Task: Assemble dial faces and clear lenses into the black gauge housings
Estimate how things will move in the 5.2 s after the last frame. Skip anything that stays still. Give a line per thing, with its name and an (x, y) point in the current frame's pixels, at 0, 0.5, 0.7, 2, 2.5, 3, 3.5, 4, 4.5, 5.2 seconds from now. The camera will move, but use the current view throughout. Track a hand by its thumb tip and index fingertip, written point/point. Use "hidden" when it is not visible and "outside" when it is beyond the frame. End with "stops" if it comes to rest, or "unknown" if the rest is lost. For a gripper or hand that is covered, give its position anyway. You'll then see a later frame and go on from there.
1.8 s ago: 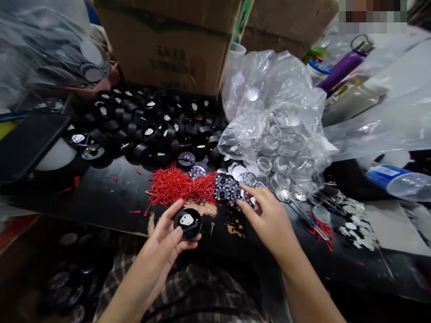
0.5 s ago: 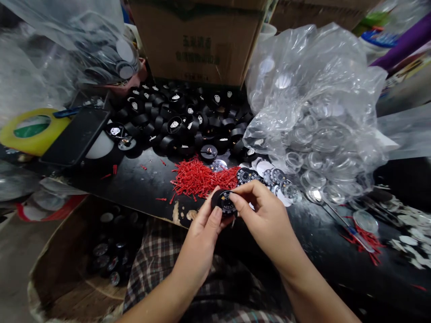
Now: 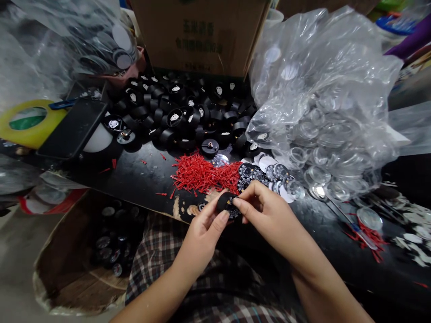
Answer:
black gauge housing: (227, 205) (206, 202) (180, 181) (198, 200) (214, 198) (194, 182) (179, 202) (199, 200) (214, 195) (218, 200)
black printed dial face: (231, 208) (206, 202) (180, 180) (199, 200) (217, 198) (194, 182) (180, 202) (199, 199) (216, 195) (220, 204)
red gauge needle: hidden hidden hidden hidden hidden hidden hidden (215, 197) (218, 201) (221, 206)
left hand: (227, 211)/(228, 191) (206, 203)/(206, 192) (182, 183)/(183, 174) (196, 198)/(199, 185) (219, 203)/(219, 188) (196, 182)/(196, 174) (179, 199)/(183, 189) (194, 198)/(200, 189) (216, 200)/(217, 184) (221, 206)/(222, 191)
right hand: (234, 199)/(241, 205) (229, 200)/(225, 202) (220, 188)/(222, 190) (222, 205)/(223, 209) (225, 204)/(224, 213) (342, 228)/(340, 236) (226, 210)/(221, 213) (215, 199)/(218, 203) (223, 202)/(223, 210) (227, 207)/(232, 222)

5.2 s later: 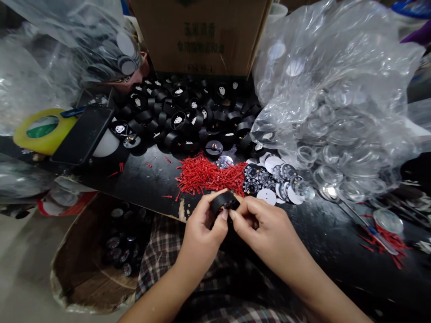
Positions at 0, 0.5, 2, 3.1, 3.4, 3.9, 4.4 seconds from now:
black gauge housing: (224, 203) (227, 199) (243, 198) hidden hidden hidden hidden
black printed dial face: (226, 207) (229, 199) (243, 197) hidden hidden hidden hidden
red gauge needle: (226, 209) hidden (241, 198) hidden hidden hidden hidden
black gauge housing: (132, 142) (132, 142) (132, 142) (132, 142) (129, 148) (200, 196) (227, 210)
left hand: (226, 209)/(227, 194) (221, 204)/(220, 194) (228, 195)/(239, 190) (136, 208)/(134, 190) (146, 150)/(141, 140) (185, 187)/(198, 182) (219, 203)/(226, 194)
right hand: (233, 210)/(238, 226) (240, 201)/(236, 208) (259, 195)/(249, 184) (216, 212)/(214, 220) (218, 219)/(218, 228) (208, 215)/(205, 183) (268, 198)/(268, 188)

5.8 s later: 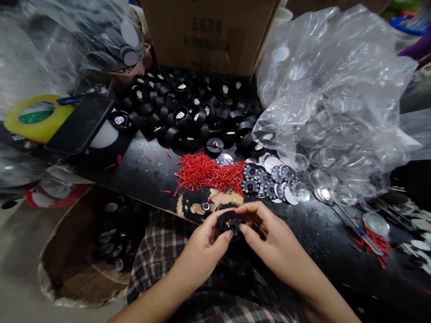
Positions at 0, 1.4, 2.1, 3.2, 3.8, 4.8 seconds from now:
black gauge housing: (230, 224) (223, 200) (228, 203) (237, 200) (238, 201) hidden
white-backed dial face: (233, 226) (226, 200) (230, 207) (245, 200) (241, 200) hidden
red gauge needle: hidden (226, 204) (229, 209) (238, 202) (238, 200) hidden
clear round lens: hidden hidden hidden (312, 157) (239, 199) hidden
left hand: (234, 229)/(236, 209) (222, 201)/(222, 186) (229, 207)/(233, 193) (232, 203)/(233, 188) (238, 201)/(240, 188) (172, 140)/(169, 131)
right hand: (241, 223)/(234, 213) (234, 207)/(233, 213) (236, 211)/(242, 226) (310, 159)/(307, 150) (250, 194)/(240, 190) (222, 215)/(220, 225)

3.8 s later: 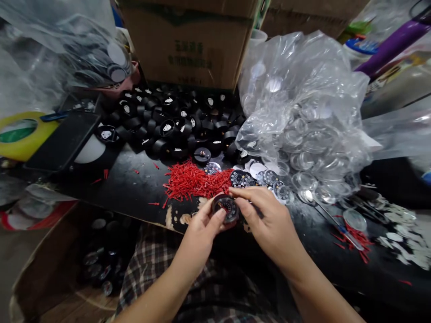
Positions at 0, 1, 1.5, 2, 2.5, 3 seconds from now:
black gauge housing: hidden (155, 150) (204, 206) (216, 214) (204, 206) (216, 207)
black printed dial face: hidden hidden hidden (244, 192) (235, 201) (221, 208)
left hand: (226, 209)/(228, 196) (161, 153)/(158, 145) (183, 205)/(198, 192) (209, 210)/(216, 200) (195, 198)/(208, 191) (212, 211)/(214, 193)
right hand: (236, 203)/(227, 199) (211, 225)/(210, 235) (212, 211)/(201, 194) (243, 200)/(245, 181) (238, 199)/(232, 190) (225, 201)/(230, 203)

